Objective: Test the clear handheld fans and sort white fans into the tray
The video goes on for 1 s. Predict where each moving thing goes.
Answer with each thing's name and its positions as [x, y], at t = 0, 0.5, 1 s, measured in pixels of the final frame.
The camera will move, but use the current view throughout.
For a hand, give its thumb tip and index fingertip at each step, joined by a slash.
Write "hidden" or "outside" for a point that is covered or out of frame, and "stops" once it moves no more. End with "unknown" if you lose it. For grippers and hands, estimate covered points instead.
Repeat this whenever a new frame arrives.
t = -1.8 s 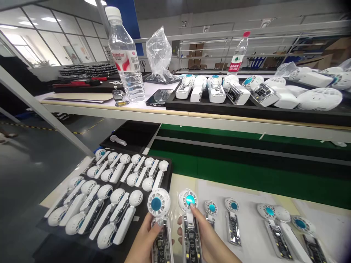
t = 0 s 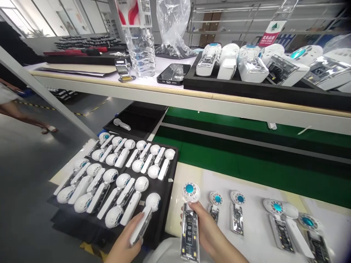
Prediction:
white handheld fan with clear handle: [144, 219] [134, 225] [142, 209]
white handheld fan with clear handle: [190, 223] [160, 214] [153, 208]
left hand: [140, 235]/[143, 213] [150, 188]/[146, 189] [143, 205]/[144, 193]
right hand: [188, 200]/[187, 200] [158, 204]/[161, 194] [155, 199]/[157, 196]

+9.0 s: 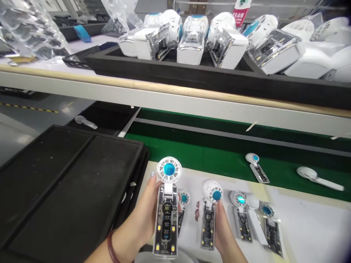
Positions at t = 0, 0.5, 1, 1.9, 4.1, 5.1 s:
white handheld fan with clear handle: [167, 208] [85, 252] outside outside hidden [33, 138]
white handheld fan with clear handle: [210, 216] [151, 253] outside [78, 192] hidden [42, 147]
white handheld fan with clear handle: [257, 167] [257, 167] [257, 167] hidden [199, 153] [197, 164]
white handheld fan with clear handle: [319, 179] [319, 179] [319, 179] [319, 179] [319, 179] [230, 178]
left hand: [159, 172]/[177, 185] [102, 203]/[117, 216] [39, 224]/[74, 232] outside/[8, 168] [180, 151]/[187, 158] [175, 155]/[189, 165]
right hand: [218, 198]/[202, 203] [170, 224]/[143, 231] [114, 221]/[65, 225] [64, 194]/[48, 193] unknown

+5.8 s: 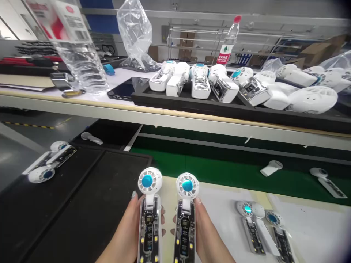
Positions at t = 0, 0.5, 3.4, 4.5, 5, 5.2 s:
white handheld fan with clear handle: hidden hidden [175, 204] [113, 214] [78, 205] [74, 186]
white handheld fan with clear handle: [150, 218] [82, 227] [59, 162] stops
white handheld fan with clear handle: [185, 219] [117, 227] [70, 168] stops
left hand: [142, 193]/[158, 199] [85, 205]/[102, 204] [168, 213]/[178, 233] unknown
right hand: [196, 195]/[181, 204] [138, 189]/[124, 189] [181, 185]/[179, 179] [99, 213]/[126, 187] [36, 238]/[42, 219] [50, 195]/[56, 189]

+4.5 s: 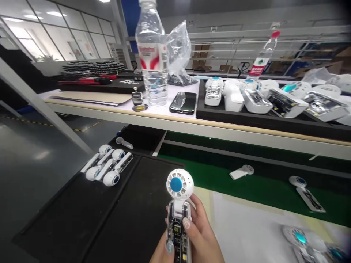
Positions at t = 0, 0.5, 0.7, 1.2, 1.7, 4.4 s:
white handheld fan with clear handle: [179, 218] [128, 204] [119, 186] [122, 173] stops
right hand: [188, 215]/[188, 193] [117, 229]/[117, 213] [116, 192]/[117, 187] [113, 177]/[117, 173] [117, 178]/[122, 167] unknown

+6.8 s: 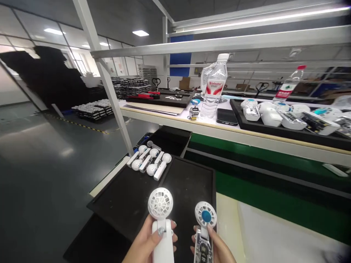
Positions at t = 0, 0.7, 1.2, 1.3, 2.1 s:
white handheld fan with clear handle: [162, 226] [130, 240] [128, 237] [130, 235] [151, 236]
white handheld fan with clear handle: [204, 235] [193, 257] [189, 256] [189, 257] [189, 252]
left hand: [163, 226]/[165, 213] [127, 215]/[142, 234] [127, 233]/[135, 230] [128, 222]/[139, 220] [146, 227]/[160, 212]
right hand: [208, 221]/[196, 228] [198, 228]/[185, 233] [198, 234]/[185, 233] [197, 234]/[184, 233] [204, 218]/[182, 225]

